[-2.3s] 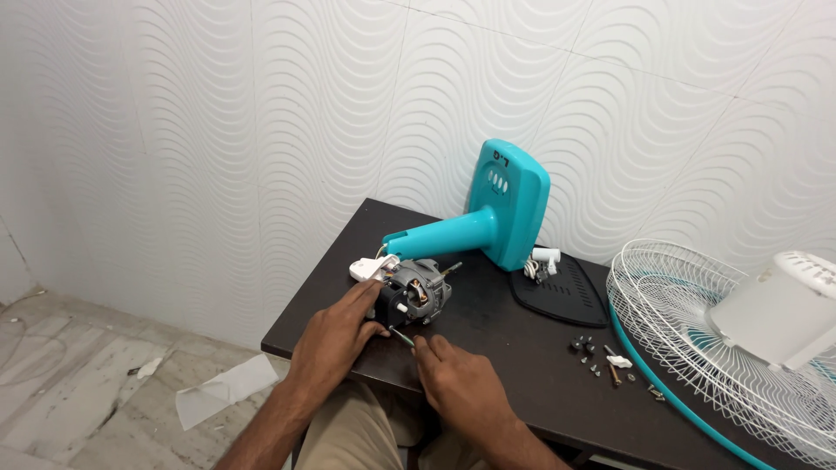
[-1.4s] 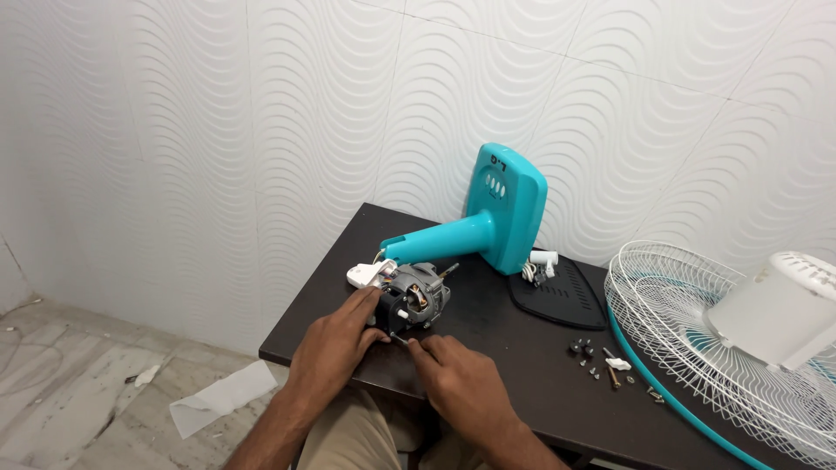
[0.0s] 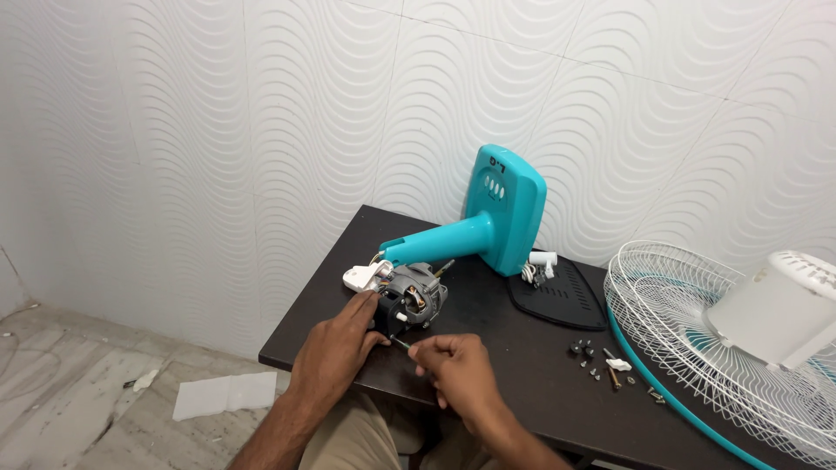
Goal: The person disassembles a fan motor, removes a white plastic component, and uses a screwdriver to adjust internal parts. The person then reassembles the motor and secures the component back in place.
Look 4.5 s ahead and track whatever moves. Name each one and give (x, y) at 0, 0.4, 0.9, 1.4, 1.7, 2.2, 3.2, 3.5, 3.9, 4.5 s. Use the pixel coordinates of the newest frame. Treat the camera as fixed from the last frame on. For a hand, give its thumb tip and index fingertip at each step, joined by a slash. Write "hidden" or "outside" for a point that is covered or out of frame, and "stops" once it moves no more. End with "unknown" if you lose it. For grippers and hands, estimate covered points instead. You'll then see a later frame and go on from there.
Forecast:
green-handled screwdriver: (410, 349) (409, 346) (444, 332) (445, 330) (447, 331) (445, 334) (487, 327) (484, 338) (490, 337) (502, 317)
grey fan motor with black gearbox: (409, 298) (409, 295) (409, 296) (409, 297) (410, 297) (409, 300) (411, 301) (411, 301) (402, 302) (396, 311)
left hand: (386, 340)/(376, 291) (385, 340)/(377, 289) (364, 321)/(367, 290) (361, 319)/(367, 295) (365, 321)/(365, 296) (363, 312)/(359, 300) (409, 342)/(385, 280) (411, 330)/(384, 296) (389, 323)/(379, 297) (372, 331)/(375, 296)
right hand: (417, 351)/(412, 359) (417, 348)/(411, 354) (443, 335)/(440, 337) (448, 333)/(440, 337) (449, 333)/(441, 337) (448, 334)/(440, 340) (483, 331)/(473, 312) (473, 341)/(471, 318) (478, 339)/(471, 320) (506, 340)/(488, 313)

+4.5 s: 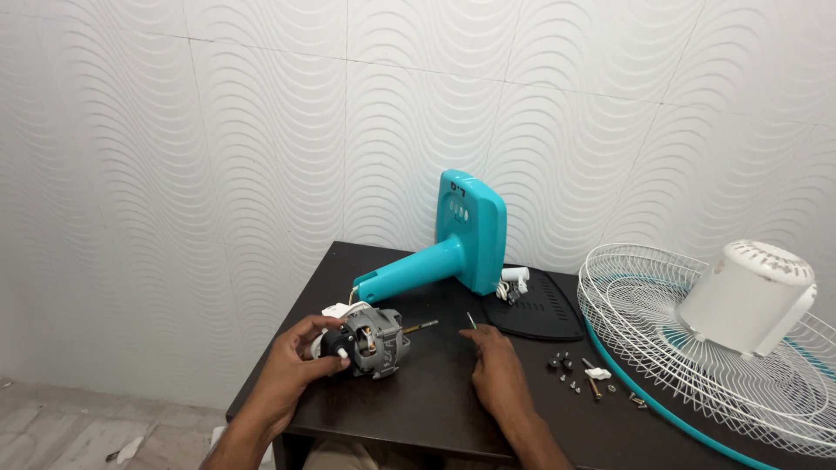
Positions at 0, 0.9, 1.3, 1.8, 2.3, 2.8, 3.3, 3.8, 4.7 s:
green-handled screwdriver: (477, 333) (465, 344) (473, 353) (478, 349) (417, 389) (392, 402) (373, 396) (367, 403) (469, 363)
left hand: (345, 365)/(345, 329) (336, 365)/(340, 330) (327, 363)/(328, 328) (326, 371)/(332, 332) (337, 390)/(342, 335) (348, 389)/(347, 339) (345, 387)/(346, 338) (340, 383)/(347, 334) (371, 361)/(324, 320)
right hand: (483, 356)/(463, 331) (469, 360)/(461, 349) (470, 356)/(479, 335) (471, 361)/(485, 340) (412, 393)/(406, 371) (384, 406)/(375, 383) (384, 417)/(369, 388) (373, 402)/(361, 403) (466, 362)/(463, 357)

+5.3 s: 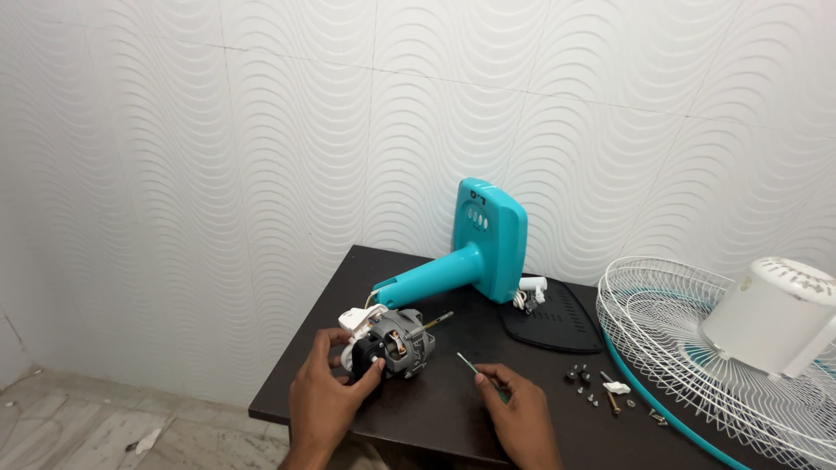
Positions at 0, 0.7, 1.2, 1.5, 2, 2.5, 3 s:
green-handled screwdriver: (485, 379) (498, 377) (494, 382) (494, 379) (498, 388) stops
grey fan motor with black gearbox: (392, 345) (375, 344) (356, 340) (363, 339) (349, 331) (334, 326) (330, 323)
teal fan base with stand: (469, 257) (469, 257) (469, 257) (469, 257) (469, 257) (470, 264) (466, 278)
left hand: (383, 363)/(348, 339) (350, 358)/(333, 329) (321, 356)/(309, 323) (375, 370)/(360, 310) (367, 366)/(370, 313) (344, 362)/(355, 311) (355, 333)/(347, 303)
right hand: (479, 375)/(477, 370) (495, 383)/(490, 360) (487, 388)/(483, 372) (484, 379)/(491, 352) (503, 270)/(537, 240) (503, 299)/(513, 281) (482, 313)/(490, 303)

